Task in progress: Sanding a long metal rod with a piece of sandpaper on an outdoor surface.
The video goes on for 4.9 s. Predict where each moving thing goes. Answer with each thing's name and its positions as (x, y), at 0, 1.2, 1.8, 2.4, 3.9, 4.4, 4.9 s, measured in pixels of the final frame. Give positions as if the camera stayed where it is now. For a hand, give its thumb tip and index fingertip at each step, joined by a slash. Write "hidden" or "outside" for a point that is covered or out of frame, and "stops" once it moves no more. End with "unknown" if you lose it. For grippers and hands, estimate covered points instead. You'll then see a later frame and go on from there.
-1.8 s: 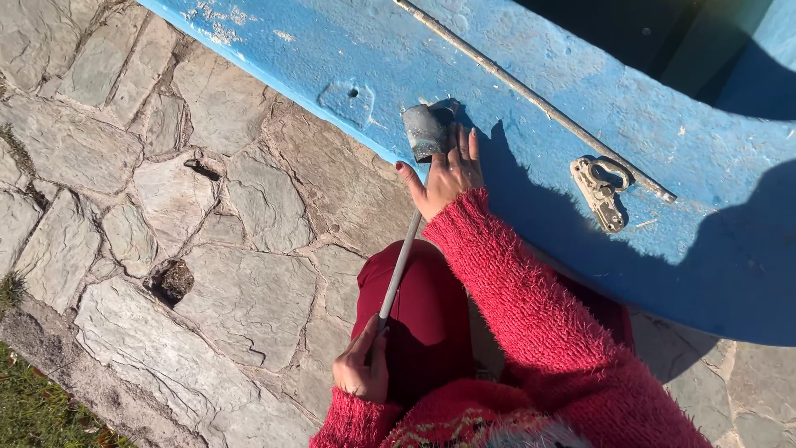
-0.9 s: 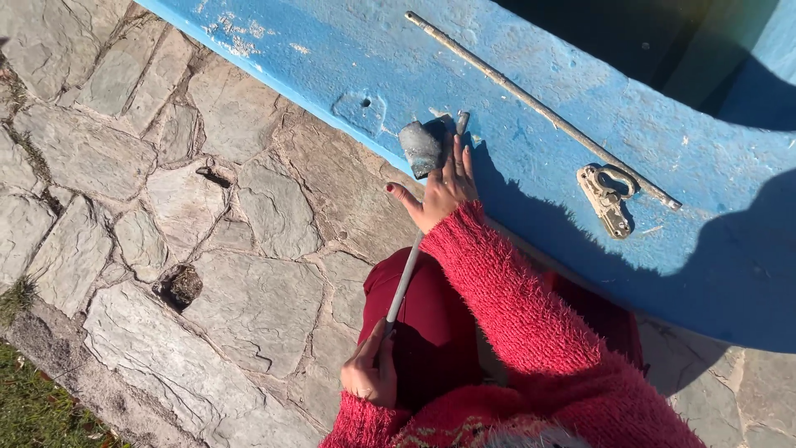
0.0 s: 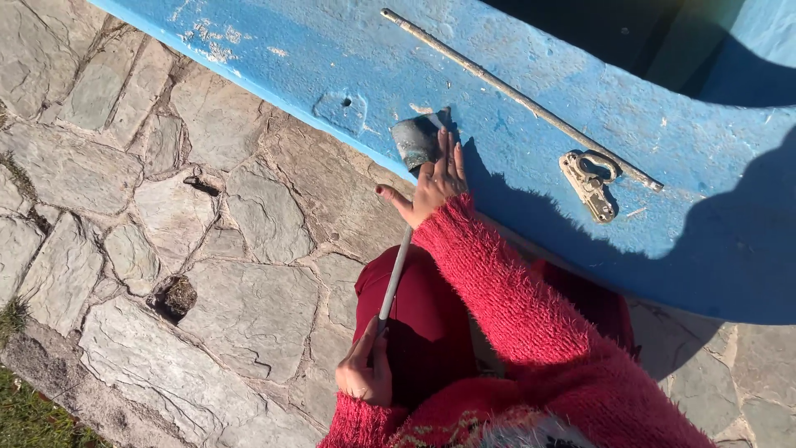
long gray metal rod: (403, 253) (470, 234) (477, 236) (477, 248) (429, 270) stops
gray piece of sandpaper: (419, 141) (559, 158) (479, 217) (656, 105) (464, 164) (463, 157) (464, 147)
left hand: (378, 340)/(374, 316) (412, 336)/(409, 310) (426, 337)/(423, 314) (403, 360)/(400, 336) (384, 374)/(375, 359) stops
right hand: (379, 192)/(439, 147) (547, 196)/(556, 191) (512, 227)/(510, 221) (654, 133)/(657, 124) (468, 177)/(474, 165) (459, 181)/(468, 170) (461, 177)/(470, 166)

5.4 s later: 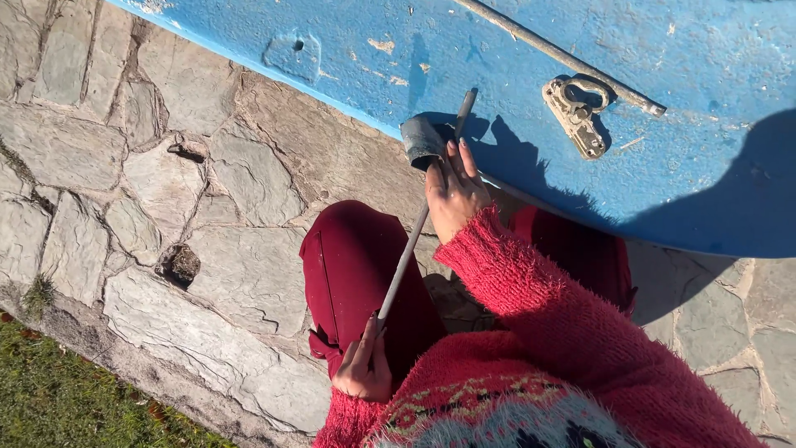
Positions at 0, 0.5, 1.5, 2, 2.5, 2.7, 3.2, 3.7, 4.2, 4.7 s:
long gray metal rod: (414, 236) (416, 231) (413, 240) (415, 236) (418, 235) (415, 232) (414, 231) (412, 220) (408, 231) (365, 160)
gray piece of sandpaper: (423, 139) (445, 99) (435, 111) (431, 114) (442, 112) (441, 99) (440, 110) (437, 87) (426, 98) (445, 155)
left hand: (376, 335)/(367, 319) (376, 336)/(369, 318) (378, 335)/(370, 318) (380, 336)/(370, 319) (384, 336)/(378, 315) (382, 335)/(381, 318) (383, 331)/(383, 317) (380, 327)/(381, 312) (380, 335)/(377, 316) (329, 289)/(318, 263)
right hand: (434, 175)/(437, 163) (449, 138)/(454, 134) (443, 146)/(449, 136) (441, 148)/(446, 145) (445, 149)/(446, 143) (447, 129)/(448, 130) (443, 152)/(445, 136) (440, 124)/(442, 120) (433, 130)/(435, 122) (463, 193)/(471, 201)

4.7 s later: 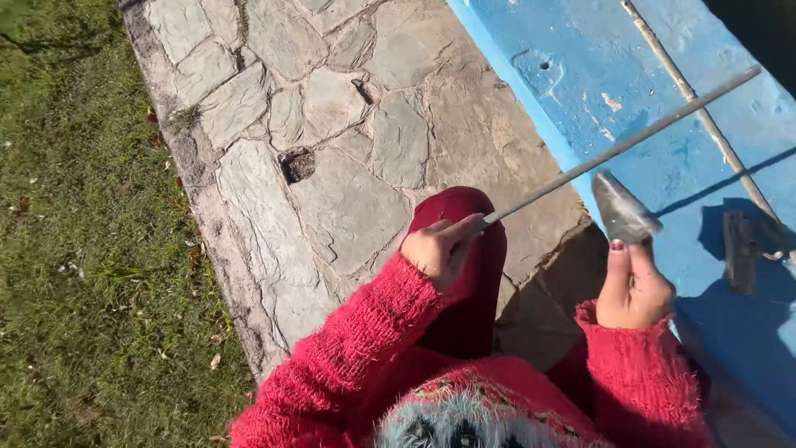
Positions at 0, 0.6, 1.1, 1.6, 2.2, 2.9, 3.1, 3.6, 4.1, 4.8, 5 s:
long gray metal rod: (578, 171) (755, 313) outside outside (616, 160) (668, 168) (668, 168) (668, 168) (668, 168) (588, 131) (562, 118)
gray piece of sandpaper: (623, 212) outside outside outside (693, 189) (760, 306) outside (757, 358) outside outside outside
left hand: (469, 240)/(479, 216) (671, 288)/(689, 277) (536, 167)/(526, 89) (493, 279)/(496, 286) (499, 257)/(506, 281) (553, 256)/(546, 252) (535, 218)/(526, 192) (657, 119)/(672, 77) (565, 280)/(544, 271) (639, 300)/(641, 287) (689, 287)/(684, 274)
right hand: (618, 246)/(613, 259) outside outside outside (680, 215)/(670, 217) (748, 331)/(756, 324) outside (736, 372)/(756, 363) (785, 369)/(793, 354) outside outside

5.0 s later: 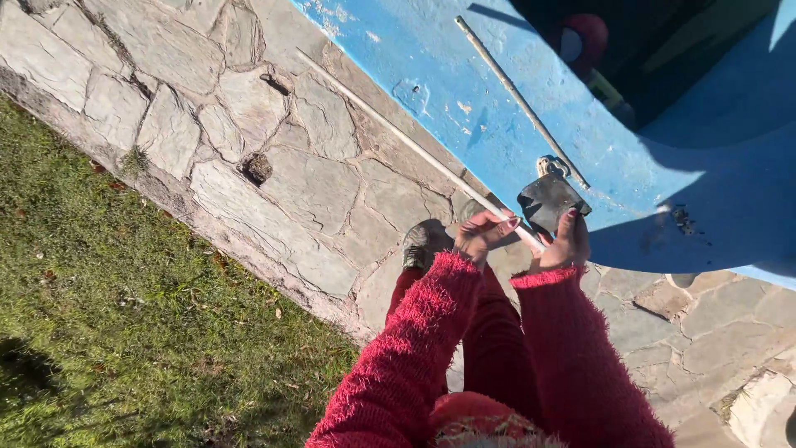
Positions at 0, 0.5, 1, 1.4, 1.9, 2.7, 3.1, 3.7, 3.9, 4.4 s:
long gray metal rod: (417, 148) (454, 235) (462, 268) (452, 271) (464, 253) (470, 248) (471, 264) stops
gray piece of sandpaper: (551, 202) (590, 124) (582, 127) (508, 191) (477, 177) (476, 156) (478, 184) (495, 174) (493, 187) (494, 177)
left hand: (510, 227)/(508, 218) (475, 222)/(444, 178) (465, 282)/(460, 291) (455, 276)/(452, 286) (467, 261)/(466, 272) (473, 259)/(473, 268) (474, 257)/(478, 264) (483, 266)/(486, 281) stops
right hand: (573, 212)/(565, 203) (625, 111)/(607, 117) (598, 122)/(587, 123) (505, 204)/(508, 196) (452, 194)/(472, 194) (438, 180)/(475, 172) (440, 209)/(480, 187) (462, 197)/(489, 198) (460, 209)/(493, 193) (459, 207)/(493, 186)

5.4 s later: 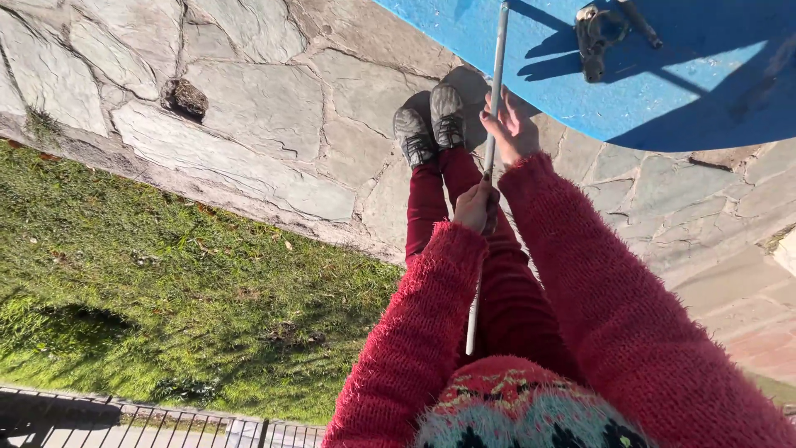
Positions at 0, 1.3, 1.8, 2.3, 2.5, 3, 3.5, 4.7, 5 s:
long gray metal rod: (488, 174) (357, 216) (349, 208) (418, 204) (439, 178) (461, 163) (462, 178) (474, 170) (471, 176)
gray piece of sandpaper: hidden hidden (475, 73) (505, 90) (543, 77) (519, 91) (473, 62) (484, 58) (478, 53)
left hand: (484, 183)/(492, 199) (369, 247)/(383, 257) (362, 246)/(376, 256) (415, 238)/(430, 255) (443, 182)/(455, 204) (464, 159)/(476, 182) (462, 176)/(470, 181) (488, 186)/(484, 183) (468, 178)/(477, 188)
right hand: (486, 116)/(500, 85) (546, 75)/(554, 59) (503, 75)/(502, 66) (548, 92)/(543, 76) (559, 80)/(557, 62) (519, 92)/(527, 76) (435, 102)/(449, 61) (438, 107)/(461, 54) (431, 100)/(455, 42)

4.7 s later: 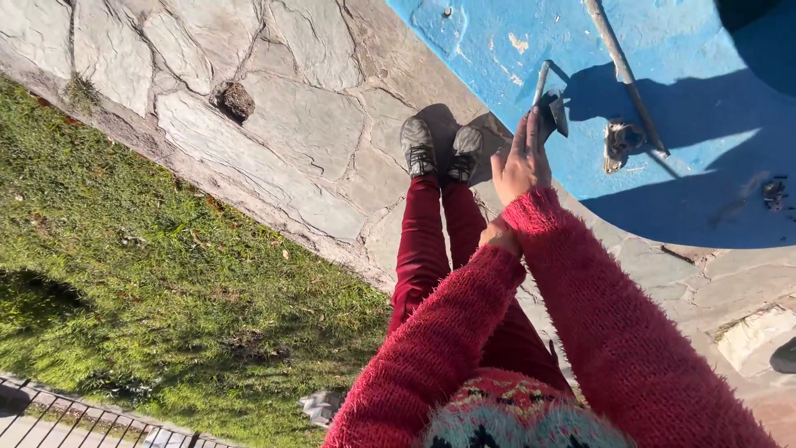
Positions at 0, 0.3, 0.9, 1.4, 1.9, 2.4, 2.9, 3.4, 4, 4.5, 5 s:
long gray metal rod: (510, 205) (506, 210) (508, 204) (507, 202) (499, 206) (497, 220) (503, 210) (490, 218) (494, 204) (490, 208) (491, 201)
gray piece of sandpaper: (552, 115) (549, 110) (551, 88) (558, 99) (542, 121) (562, 112) (568, 99) (549, 148) (560, 109) (550, 127) (550, 121)
left hand: (521, 223)/(515, 218) (504, 212)/(507, 221) (509, 210)/(510, 219) (508, 211)/(508, 230) (499, 208)/(499, 230) (501, 212)/(503, 233) (504, 210)/(502, 236) (491, 213)/(500, 228) (496, 204)/(492, 218) stops
right hand: (500, 145)/(533, 106) (495, 137)/(531, 95) (501, 110)/(538, 77) (503, 119)/(545, 79) (515, 120)/(552, 94) (537, 120)/(552, 93) (545, 101)/(546, 92) (522, 164)/(537, 133) (532, 124)/(542, 100) (521, 141)/(536, 110) (498, 157)/(541, 120)

